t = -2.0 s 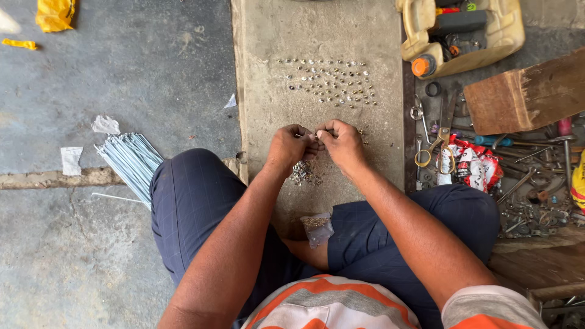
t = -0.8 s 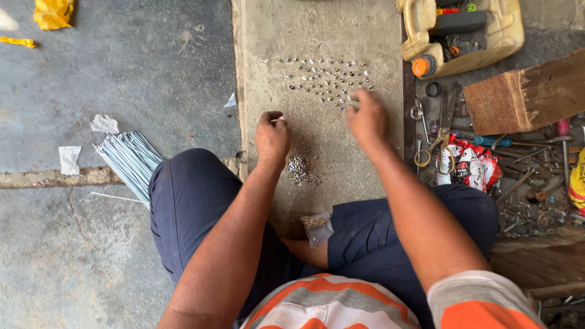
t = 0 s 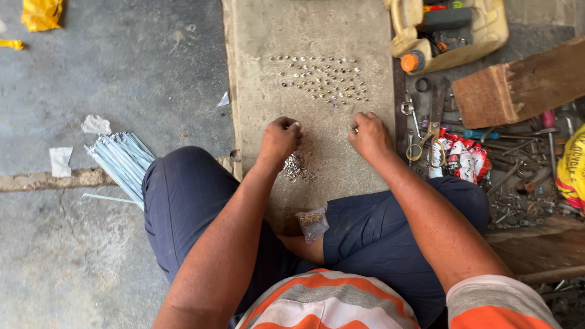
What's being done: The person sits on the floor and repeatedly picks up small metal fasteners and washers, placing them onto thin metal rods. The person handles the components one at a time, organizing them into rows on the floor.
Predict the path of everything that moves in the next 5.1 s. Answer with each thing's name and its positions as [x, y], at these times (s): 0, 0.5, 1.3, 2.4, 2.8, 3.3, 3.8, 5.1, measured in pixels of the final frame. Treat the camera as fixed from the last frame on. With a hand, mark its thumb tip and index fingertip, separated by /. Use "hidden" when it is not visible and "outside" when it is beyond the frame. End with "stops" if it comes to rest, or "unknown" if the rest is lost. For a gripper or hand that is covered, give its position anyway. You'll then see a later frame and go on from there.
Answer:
small metal fasteners held as a bunch: [292, 126] [296, 131] [300, 135] [206, 181] [198, 200] hidden hidden hidden
left hand: [298, 122]/[300, 127] [300, 124]/[305, 131] [301, 133]/[308, 133] [198, 168]/[213, 166] [189, 205]/[198, 180] [240, 151]/[241, 155] [241, 153]/[254, 158] [223, 154]/[222, 149]
right hand: [351, 135]/[354, 127] [351, 133]/[357, 124] [363, 142]/[363, 139] [300, 170]/[302, 167] [291, 176]/[286, 165] [284, 163]/[278, 156] [261, 165]/[261, 157] [270, 176]/[270, 156]

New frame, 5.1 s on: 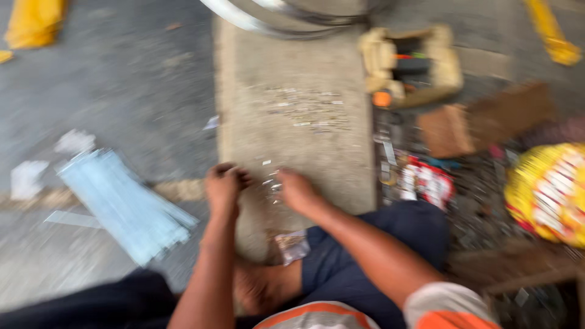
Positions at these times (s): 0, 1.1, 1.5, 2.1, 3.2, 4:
left hand: [235, 169]/[234, 165] [243, 166]/[243, 162] [248, 166]/[244, 162] [251, 166]/[249, 161] [241, 166]/[239, 162] [252, 165]/[253, 162]
right hand: [277, 193]/[278, 174] [269, 159]/[267, 153] [255, 163]/[255, 158] [258, 167]/[256, 162] [265, 158]/[265, 155] [256, 166]/[259, 162]

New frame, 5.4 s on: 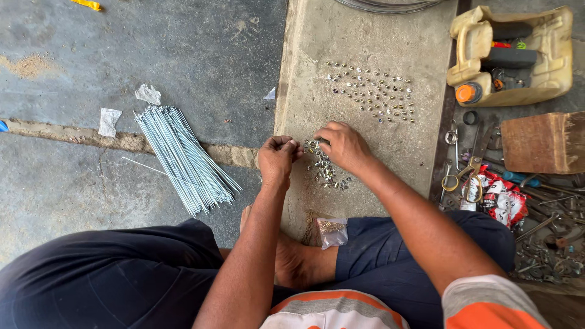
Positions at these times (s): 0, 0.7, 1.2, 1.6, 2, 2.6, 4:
small metal fasteners held as a bunch: [292, 144] [303, 146] [303, 152] [287, 142] [290, 144] [297, 143] [242, 158]
left hand: [291, 140]/[291, 140] [305, 142]/[308, 146] [299, 149]/[307, 145] [290, 137]/[287, 142] [290, 140]/[295, 139] [297, 140]/[299, 145] [242, 153]/[247, 160]
right hand: [320, 146]/[320, 139] [313, 144]/[312, 140] [326, 126]/[327, 122] [343, 86]/[348, 84] [322, 146]/[326, 140] [305, 142]/[303, 139] [247, 126]/[247, 120]

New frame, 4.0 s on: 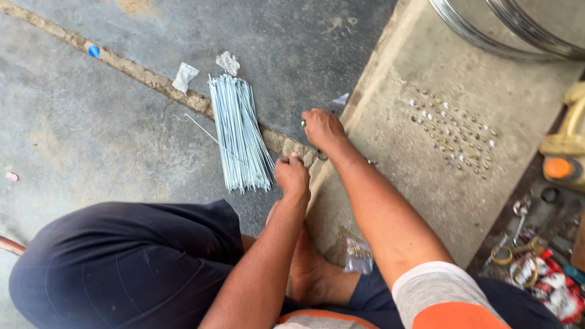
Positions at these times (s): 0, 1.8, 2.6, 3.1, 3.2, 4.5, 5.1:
small metal fasteners held as a bunch: [292, 158] hidden [362, 170] [352, 162] [353, 162] [366, 164] [366, 154]
left hand: [294, 153]/[296, 161] [372, 143]/[376, 150] [364, 167]/[367, 163] [355, 159]/[358, 158] [354, 160]/[358, 156] [364, 163]/[370, 167] [368, 152]/[368, 157]
right hand: [307, 127]/[308, 121] [384, 155]/[390, 150] [441, 113]/[443, 109] [432, 111]/[433, 104] [417, 125]/[416, 119] [379, 169]/[381, 164] [428, 101]/[436, 93]

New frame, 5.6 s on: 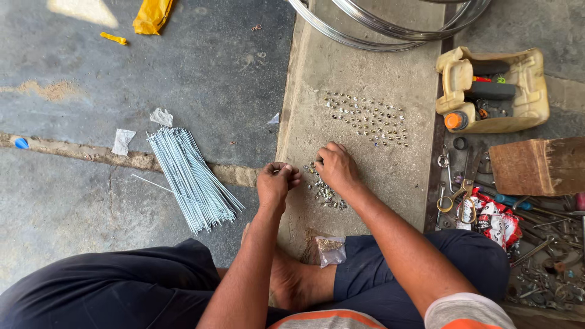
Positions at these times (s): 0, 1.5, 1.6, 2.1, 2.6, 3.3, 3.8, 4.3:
small clear plastic bag of brass fasteners: [331, 249] [331, 249] [331, 249] [331, 249] [333, 246] [349, 195] [351, 191] [347, 188]
left hand: [287, 165]/[287, 166] [293, 168]/[292, 161] [292, 169]/[291, 161] [290, 168]/[291, 160] [318, 175]/[320, 174] [350, 211]/[348, 196] [358, 206]/[345, 184] [353, 209]/[343, 187]
right hand: [317, 164]/[322, 160] [322, 96]/[323, 92] [321, 95]/[324, 89] [339, 208]/[339, 198] [343, 250]/[342, 244] [358, 189]/[358, 184] [365, 172]/[353, 184] [368, 170]/[358, 181]

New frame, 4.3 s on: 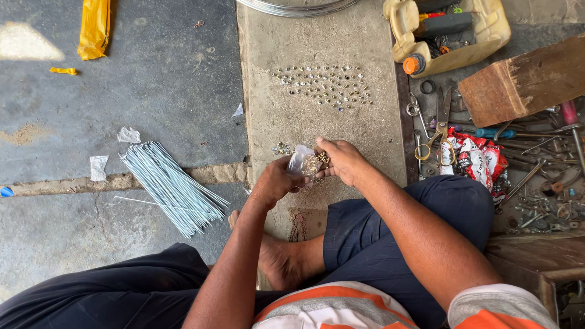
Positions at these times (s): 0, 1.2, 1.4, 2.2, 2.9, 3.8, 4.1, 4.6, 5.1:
small clear plastic bag of brass fasteners: [306, 163] [299, 211] stops
left hand: [309, 180]/[300, 162] [287, 174]/[289, 175] [265, 158]/[280, 162] [253, 158]/[259, 159] [248, 160]/[251, 162] [247, 154]/[249, 154] [249, 153]/[252, 156] stops
right hand: [319, 139]/[314, 153] [309, 159]/[307, 155] [284, 171]/[280, 167] [289, 175]/[298, 159] [299, 161]/[293, 150] [278, 130]/[277, 126] [278, 128]/[279, 127] [284, 130]/[284, 124] [256, 153]/[254, 150]

